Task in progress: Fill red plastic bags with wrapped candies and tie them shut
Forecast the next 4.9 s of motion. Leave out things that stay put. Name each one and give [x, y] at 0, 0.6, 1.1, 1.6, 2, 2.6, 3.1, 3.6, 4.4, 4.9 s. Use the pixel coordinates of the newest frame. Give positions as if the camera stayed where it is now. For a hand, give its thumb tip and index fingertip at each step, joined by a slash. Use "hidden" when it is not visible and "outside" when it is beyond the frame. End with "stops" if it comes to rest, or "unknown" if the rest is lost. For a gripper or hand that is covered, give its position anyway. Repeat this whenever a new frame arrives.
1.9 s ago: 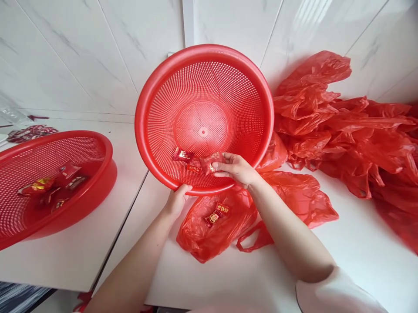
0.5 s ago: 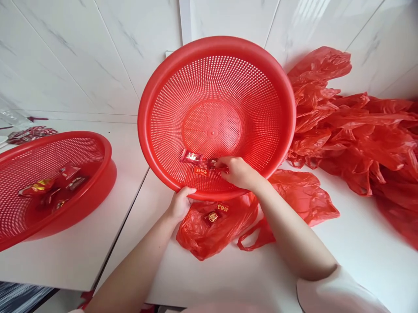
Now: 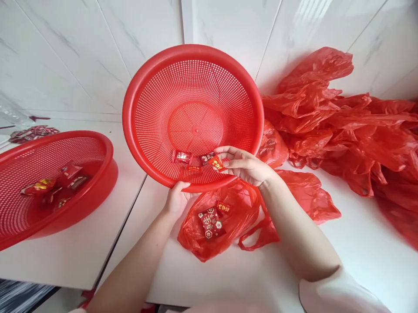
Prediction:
red plastic colander basket: [193, 118] [198, 117] [217, 122] [200, 116] [203, 117] [204, 119] [212, 118] [206, 116] [204, 114] [191, 115]
red candy with yellow lettering: [216, 163] [222, 214] [222, 214] [222, 214] [222, 214] [222, 214] [222, 214] [222, 214] [222, 214] hidden
small orange-red candy: [193, 168] [193, 167] [198, 177] [206, 172] [204, 176] [211, 207] stops
dark red candy with white label: [207, 157] [207, 160] [217, 167] [214, 166] [213, 166] [210, 165] [215, 173] [213, 178] [214, 185] [229, 214]
shiny red and white candy: [182, 157] [181, 155] [192, 159] [183, 156] [185, 157] [186, 157] [195, 168] [194, 170] [193, 169] [188, 169]
left hand: [191, 182]/[200, 178] [192, 183]/[201, 179] [198, 190]/[204, 181] [193, 184]/[200, 179] [193, 185]/[202, 179] [194, 186]/[203, 181] [195, 187]/[199, 182] [193, 185]/[200, 177] [193, 185]/[200, 179] [190, 183]/[196, 182]
right hand: [225, 165]/[217, 152] [219, 194]/[217, 191] [201, 181]/[195, 175] [207, 173]/[202, 172] [207, 176]/[202, 170] [210, 182]/[213, 188] [214, 175]/[213, 174] [212, 172]/[214, 174] [211, 180]/[212, 180] [219, 199]/[223, 202]

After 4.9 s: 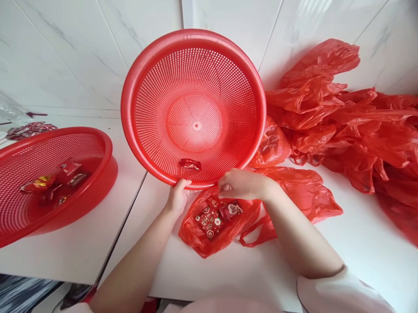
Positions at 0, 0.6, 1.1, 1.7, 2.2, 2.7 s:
red plastic colander basket: [193, 110] [220, 113] [200, 109] [208, 112] [208, 115] [199, 123]
shiny red and white candy: [190, 165] [198, 173] [207, 159] [205, 164] [201, 185] [225, 221]
left hand: [192, 180]/[198, 178] [199, 185]/[202, 178] [192, 180]/[197, 171] [194, 181]/[200, 171] [193, 181]/[200, 181] [187, 176]/[191, 174]
right hand: [221, 195]/[225, 198] [203, 178]/[198, 168] [212, 160]/[205, 159] [209, 166]/[202, 164] [214, 189]/[205, 185] [241, 177]/[229, 164]

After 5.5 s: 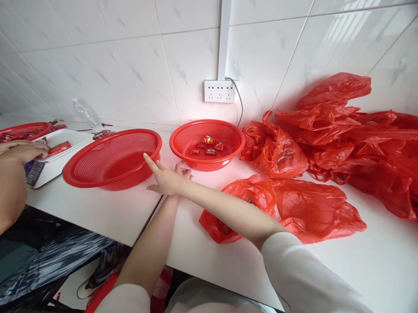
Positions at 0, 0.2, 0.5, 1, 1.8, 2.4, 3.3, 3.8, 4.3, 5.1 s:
red plastic bag: [236, 207] [236, 207] [239, 209] [246, 189] [271, 180] [252, 177] [242, 178] [235, 183] [227, 182] [222, 175]
right hand: [146, 189]/[146, 162] [195, 195]/[185, 193] [262, 187]/[256, 187] [294, 133]/[285, 143] [310, 131]/[298, 138] [320, 119]/[309, 128] [281, 138]/[270, 132] [253, 153]/[244, 149] [243, 169]/[236, 167] [242, 151]/[236, 150]

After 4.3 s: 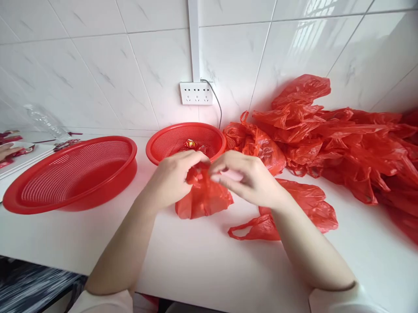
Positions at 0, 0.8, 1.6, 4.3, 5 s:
red plastic bag: [203, 195] [199, 186] [206, 180] hidden hidden
red plastic bag: [297, 209] [297, 209] [297, 209] [317, 222] hidden
left hand: [197, 172]/[212, 165] [192, 156]/[194, 154] [163, 155]/[170, 147] [174, 147]/[182, 159] [245, 195]/[252, 195]
right hand: [216, 180]/[210, 178] [218, 158]/[213, 157] [255, 133]/[245, 151] [275, 213]/[258, 199] [314, 184]/[289, 205]

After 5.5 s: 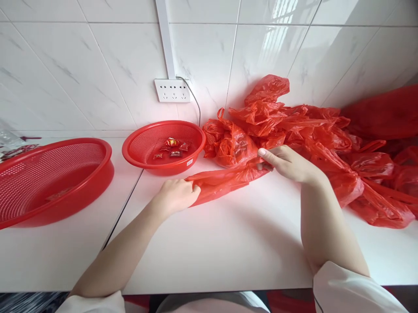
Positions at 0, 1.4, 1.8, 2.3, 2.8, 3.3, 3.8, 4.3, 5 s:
red plastic colander basket: [164, 147] [164, 147] [164, 147] [164, 147] [164, 147] [164, 147] [164, 145] [162, 135] [162, 131]
red plastic bag: [223, 181] [201, 184] [201, 188] [196, 202] [195, 199] [193, 197] [194, 203] stops
red candy with black and white character: hidden hidden hidden hidden hidden hidden [173, 150] [192, 159] [196, 168]
small red and gold candy: [158, 156] [158, 156] [158, 156] [158, 156] [158, 156] [158, 156] [156, 152] [164, 170] [162, 168]
left hand: [196, 187]/[190, 200] [184, 191]/[185, 188] [178, 213]/[184, 199] [169, 215]/[185, 203] [184, 212]/[194, 185] [176, 182]/[178, 175] [170, 174]/[170, 170] [175, 181]/[180, 179] [174, 181]/[181, 175]
right hand: [259, 155]/[265, 172] [229, 187]/[224, 187] [226, 164]/[218, 166] [224, 200]/[203, 185] [216, 201]/[198, 181] [216, 195]/[207, 175] [195, 206]/[191, 204] [204, 159]/[201, 165] [195, 174]/[188, 167]

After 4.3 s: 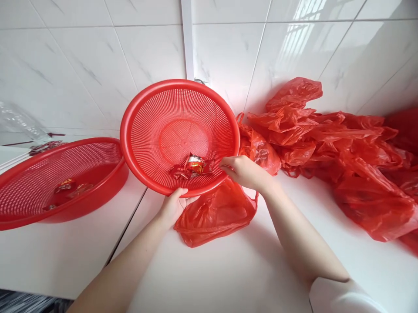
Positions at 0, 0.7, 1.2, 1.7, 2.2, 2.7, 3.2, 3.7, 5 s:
red plastic colander basket: [180, 138] [180, 134] [178, 128] [203, 130] [193, 127] [188, 125] [204, 131] [189, 133] [194, 125]
red candy with black and white character: [209, 165] [214, 177] [223, 199] [227, 218] stops
dark red and gold candy: hidden hidden hidden [190, 174] [210, 171] [222, 199] hidden hidden hidden
red candy with white picture: hidden hidden hidden hidden [196, 175] [195, 173] [200, 179] [209, 179] [222, 224]
small red and gold candy: [178, 175] [176, 173] [175, 170] [180, 171] [181, 172] [179, 170] [187, 174] [191, 174] [203, 174]
left hand: [189, 189]/[195, 186] [189, 188]/[196, 182] [188, 186]/[196, 182] [197, 195]/[198, 183] [192, 191]/[197, 181] [191, 189]/[200, 183] [195, 195]/[201, 183] [189, 188]/[196, 179] [191, 189]/[195, 176]
right hand: [223, 168]/[219, 173] [213, 183]/[206, 174] [217, 197]/[218, 192] [196, 192]/[189, 171] [211, 164]/[205, 164] [212, 195]/[209, 198] [202, 196]/[194, 181] [212, 178]/[201, 169] [205, 179]/[203, 174]

